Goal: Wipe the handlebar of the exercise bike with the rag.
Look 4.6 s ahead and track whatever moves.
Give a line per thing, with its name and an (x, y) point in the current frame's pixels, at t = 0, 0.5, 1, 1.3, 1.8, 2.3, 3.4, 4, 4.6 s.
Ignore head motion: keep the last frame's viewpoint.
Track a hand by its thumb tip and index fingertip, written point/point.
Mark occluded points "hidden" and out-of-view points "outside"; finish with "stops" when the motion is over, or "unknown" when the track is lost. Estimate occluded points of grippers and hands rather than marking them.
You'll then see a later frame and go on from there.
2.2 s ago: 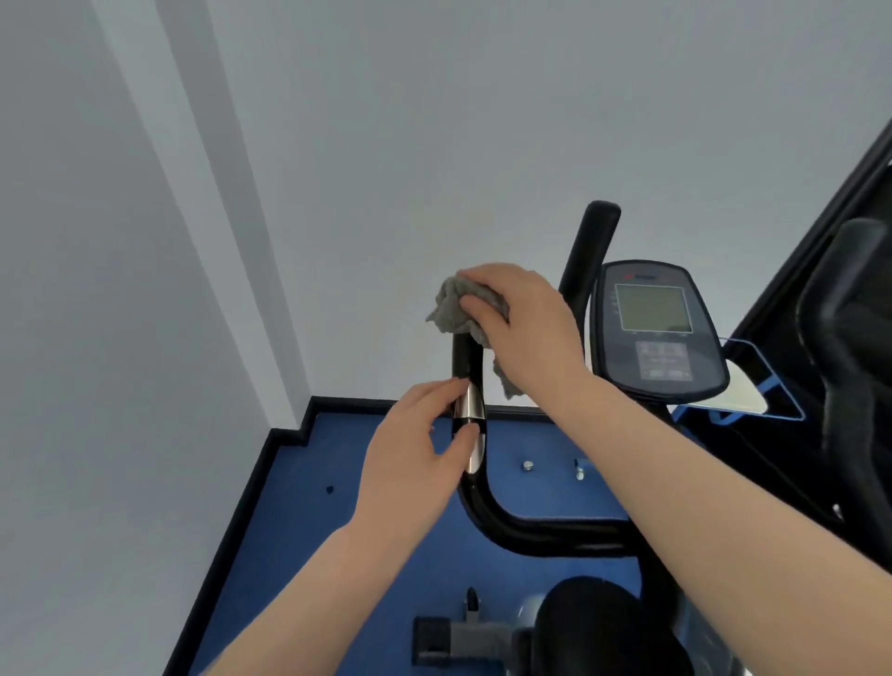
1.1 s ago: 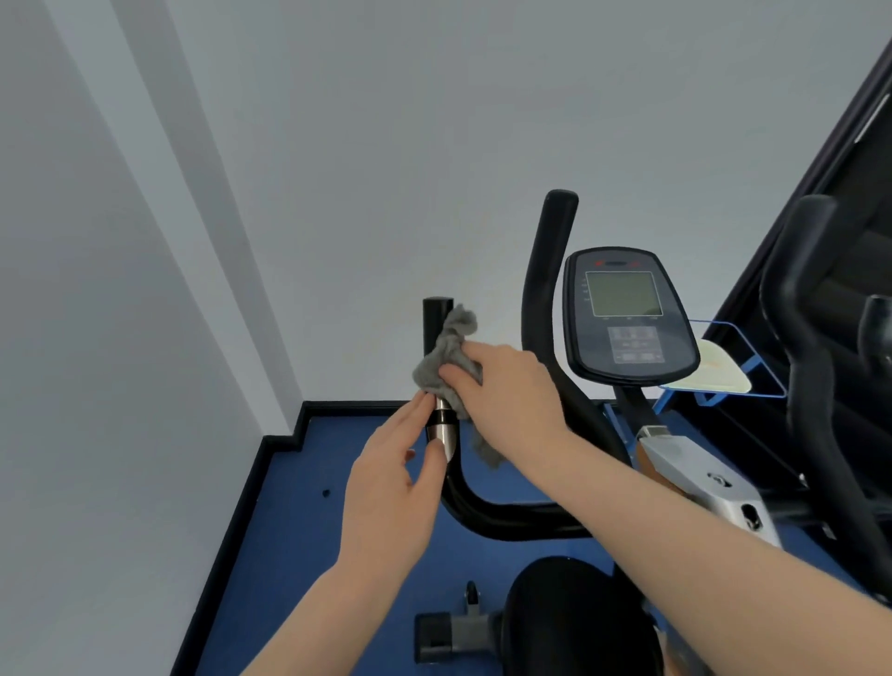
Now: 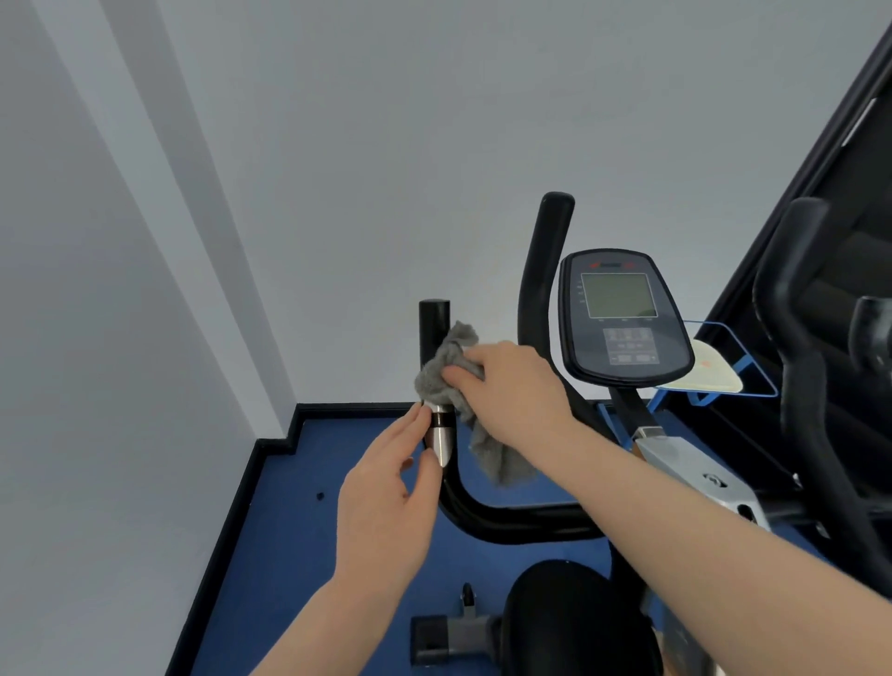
gray rag: (446, 374) (451, 408) (478, 503) (530, 514) (517, 521) (489, 505) (478, 505) (509, 514) (510, 522)
left hand: (431, 449)/(435, 401) (432, 460)/(423, 405) (433, 473)/(428, 430) (461, 510)/(453, 462) (487, 551)/(478, 494) (506, 561)/(526, 581) (517, 583)/(517, 604) (518, 581)/(518, 606) (516, 587)/(523, 610)
right hand: (445, 360)/(463, 387) (446, 404)/(462, 425) (471, 483)/(505, 495) (527, 498)/(550, 509) (508, 501)/(541, 513) (478, 483)/(467, 465) (455, 507)/(469, 487) (499, 527)/(503, 504) (509, 539)/(502, 523)

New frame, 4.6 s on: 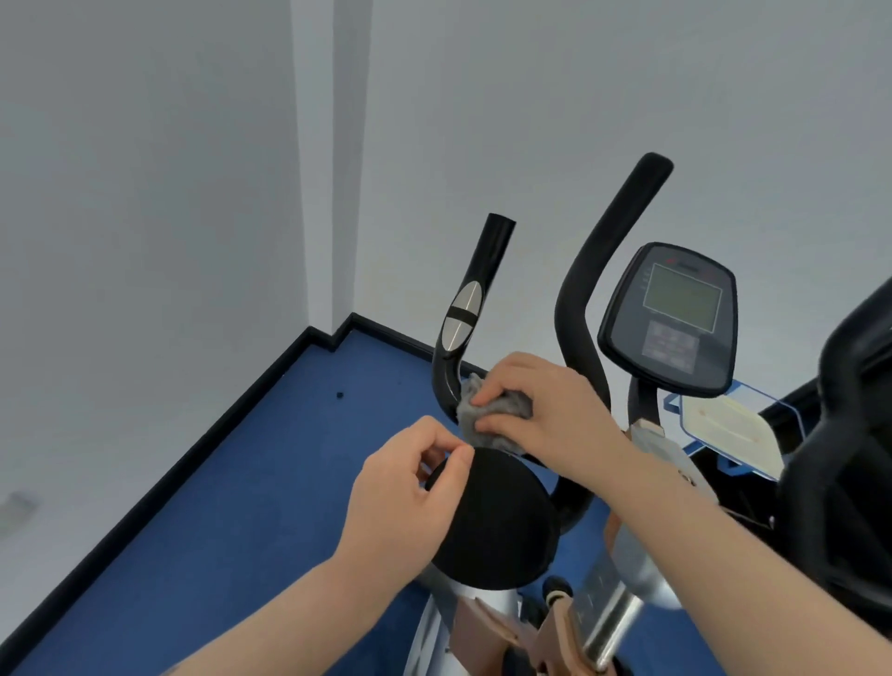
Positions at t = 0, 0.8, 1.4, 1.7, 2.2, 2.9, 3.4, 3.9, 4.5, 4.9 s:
gray rag: (485, 411) (427, 365) (427, 392) (430, 401) (447, 308) (464, 271) (492, 217) (489, 218) (497, 273) (506, 245)
left hand: (466, 448)/(463, 468) (459, 453)/(465, 461) (462, 453)/(466, 459) (462, 452)/(467, 462) (447, 407)/(463, 418) (446, 320)/(456, 317) (461, 325)/(473, 301) stops
right hand: (478, 424)/(478, 409) (418, 352)/(418, 351) (417, 389)/(419, 383) (424, 396)/(420, 394) (449, 302)/(444, 298) (470, 296)/(467, 285) (505, 219)/(505, 213) (484, 221)/(485, 201) (496, 264)/(515, 236) (506, 239)/(495, 249)

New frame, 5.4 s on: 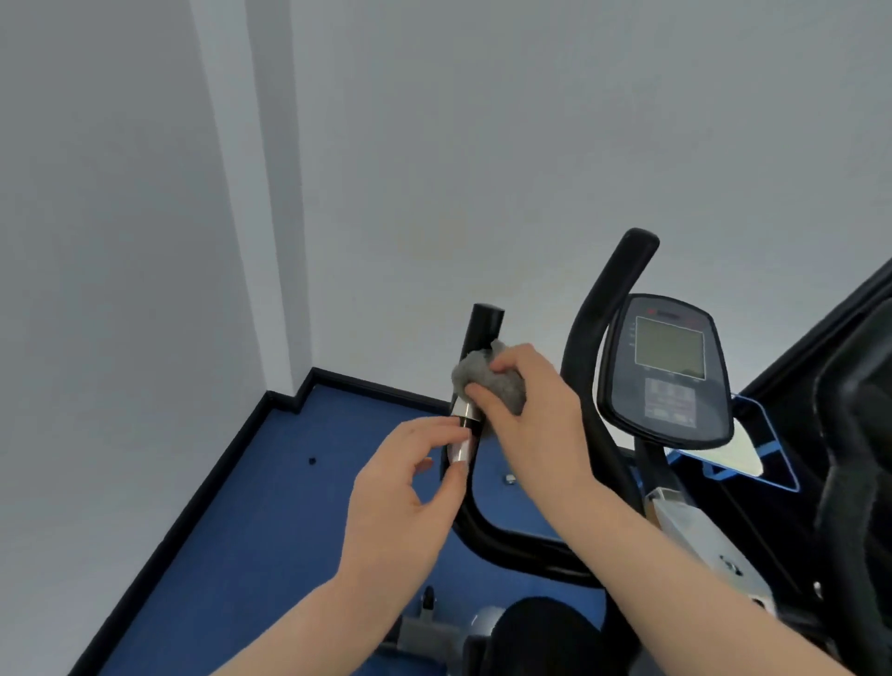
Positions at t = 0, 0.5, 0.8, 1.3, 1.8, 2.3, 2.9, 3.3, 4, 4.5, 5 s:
gray rag: (486, 378) (454, 353) (452, 369) (433, 418) (433, 385) (482, 313) (464, 420) (535, 543) (549, 559) (535, 544) (478, 529)
left hand: (462, 461)/(475, 429) (548, 578)/(569, 559) (552, 588)/(568, 568) (555, 586)/(571, 578) (557, 584)/(567, 582) (466, 451)/(473, 405) (444, 506)/(461, 464) (525, 622)/(536, 616) (520, 627)/(533, 615) (514, 623)/(530, 621) (519, 631)/(531, 623)
right hand: (468, 386)/(485, 369) (462, 343)/(457, 343) (440, 363)/(436, 349) (422, 410)/(418, 409) (465, 371)/(452, 371) (482, 310)/(475, 282) (452, 422)/(455, 406) (522, 556)/(529, 540) (546, 584)/(547, 574) (522, 569)/(525, 546) (466, 530)/(484, 516)

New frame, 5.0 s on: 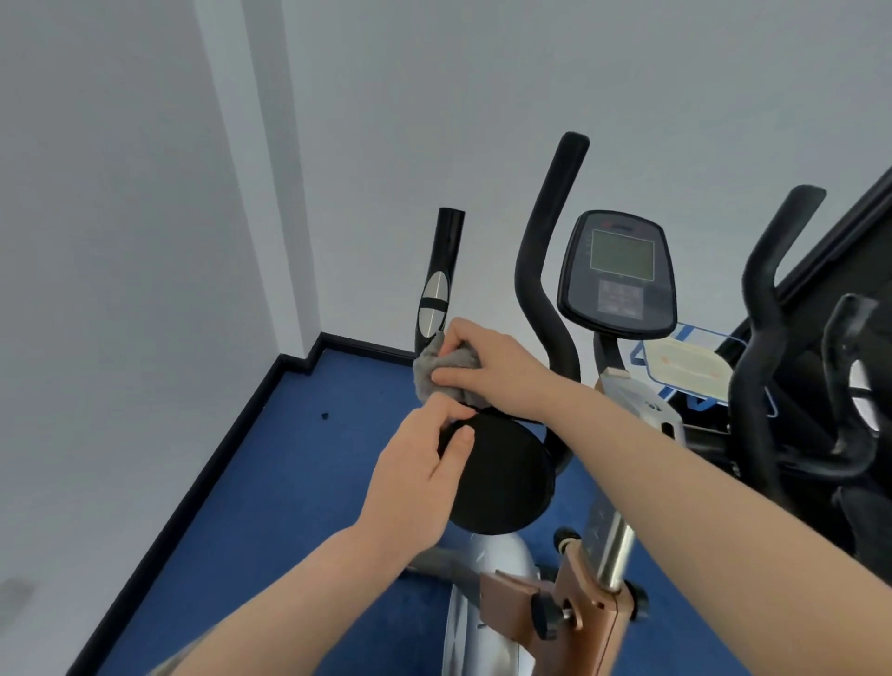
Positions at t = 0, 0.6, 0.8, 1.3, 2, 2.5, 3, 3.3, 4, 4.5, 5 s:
gray rag: (442, 374) (433, 349) (442, 363) (495, 379) (575, 427) (570, 437) (558, 382) (610, 405) (635, 407) (632, 381) (627, 380)
left hand: (467, 427)/(478, 426) (466, 425)/(478, 421) (467, 426)/(478, 424) (472, 431)/(480, 427) (519, 401)/(501, 438) (519, 403)/(500, 437) (521, 402)/(500, 438) (516, 401)/(492, 437) (518, 405)/(501, 443) (536, 369)/(537, 376) (535, 372)/(528, 387)
right hand: (432, 374)/(446, 363) (428, 344)/(447, 338) (435, 364)/(447, 356) (497, 391)/(500, 380) (558, 441)/(565, 423) (539, 456)/(535, 436) (549, 375)/(554, 366) (605, 392)/(606, 380) (636, 401)/(634, 375) (640, 380)/(626, 363) (627, 395)/(616, 378)

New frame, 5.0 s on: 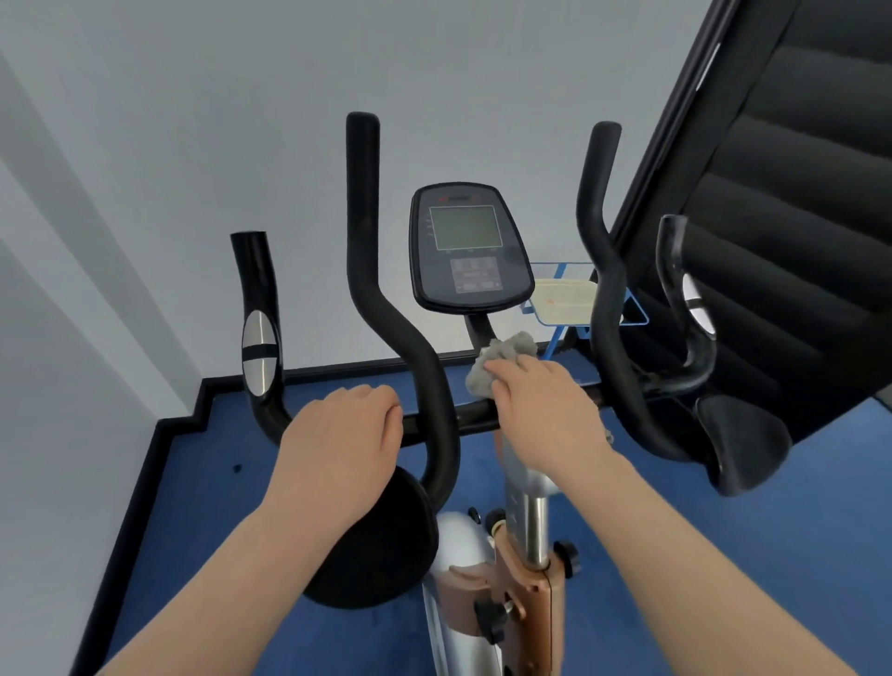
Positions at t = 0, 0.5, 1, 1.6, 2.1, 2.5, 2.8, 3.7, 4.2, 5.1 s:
gray rag: (498, 361) (519, 372) (506, 382) (396, 329) (380, 323) (388, 328) (383, 327) (362, 264) (348, 196) (348, 207)
left hand: (394, 395)/(396, 408) (393, 402)/(394, 414) (390, 399)/(399, 404) (357, 392)/(377, 393) (361, 391)/(380, 396) (360, 390)/(379, 395) (358, 390)/(379, 395) (266, 289)/(264, 213) (255, 294)/(253, 214) (253, 297)/(257, 219)
right hand: (500, 378)/(488, 360) (533, 391)/(533, 356) (478, 428)/(466, 391) (407, 352)/(392, 301) (380, 349)/(374, 290) (370, 378)/(362, 312) (378, 359)/(375, 297) (359, 285)/(341, 251) (347, 209)/(345, 172) (342, 226)/(342, 213)

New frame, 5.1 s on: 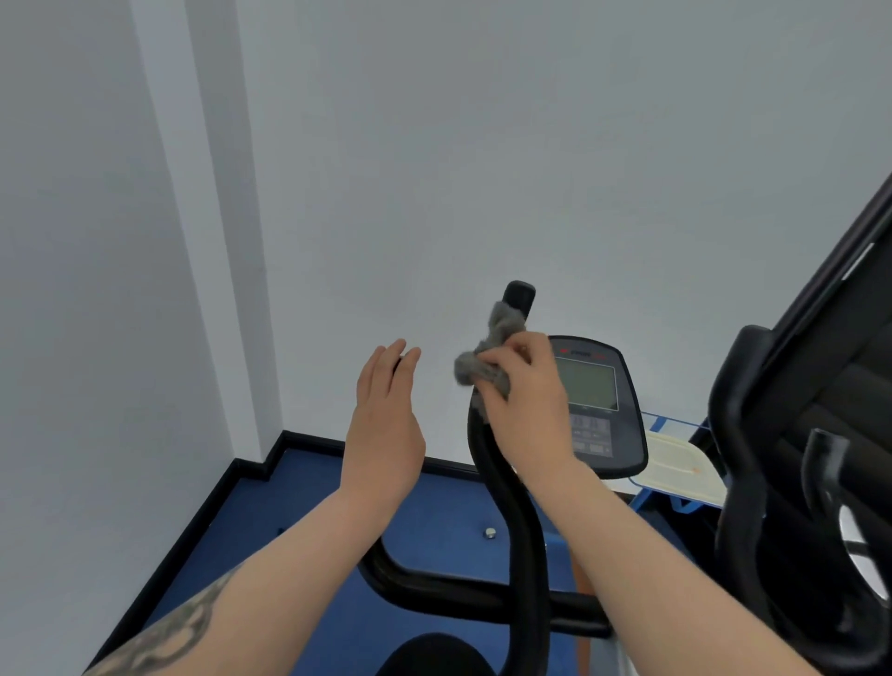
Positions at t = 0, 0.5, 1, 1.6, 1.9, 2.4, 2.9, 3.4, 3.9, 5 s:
gray rag: (489, 355) (484, 349) (474, 397) (478, 374) (476, 387) (396, 437) (393, 384) (379, 419) (390, 531) (387, 510)
left hand: (382, 412)/(408, 347) (383, 409)/(411, 348) (388, 412)/(412, 348) (408, 370)/(431, 360) (406, 374)/(423, 357) (379, 374)/(391, 345) (374, 373)/(393, 349) (370, 372)/(387, 348) (392, 417)/(392, 347) (362, 463)/(386, 441)
right hand: (479, 371)/(482, 359) (479, 359)/(480, 339) (459, 403)/(477, 396) (474, 357)/(490, 355) (476, 378)/(490, 365) (409, 424)/(400, 408) (384, 378)/(399, 366) (364, 422)/(367, 408) (365, 533)/(380, 513) (372, 508)/(395, 478)

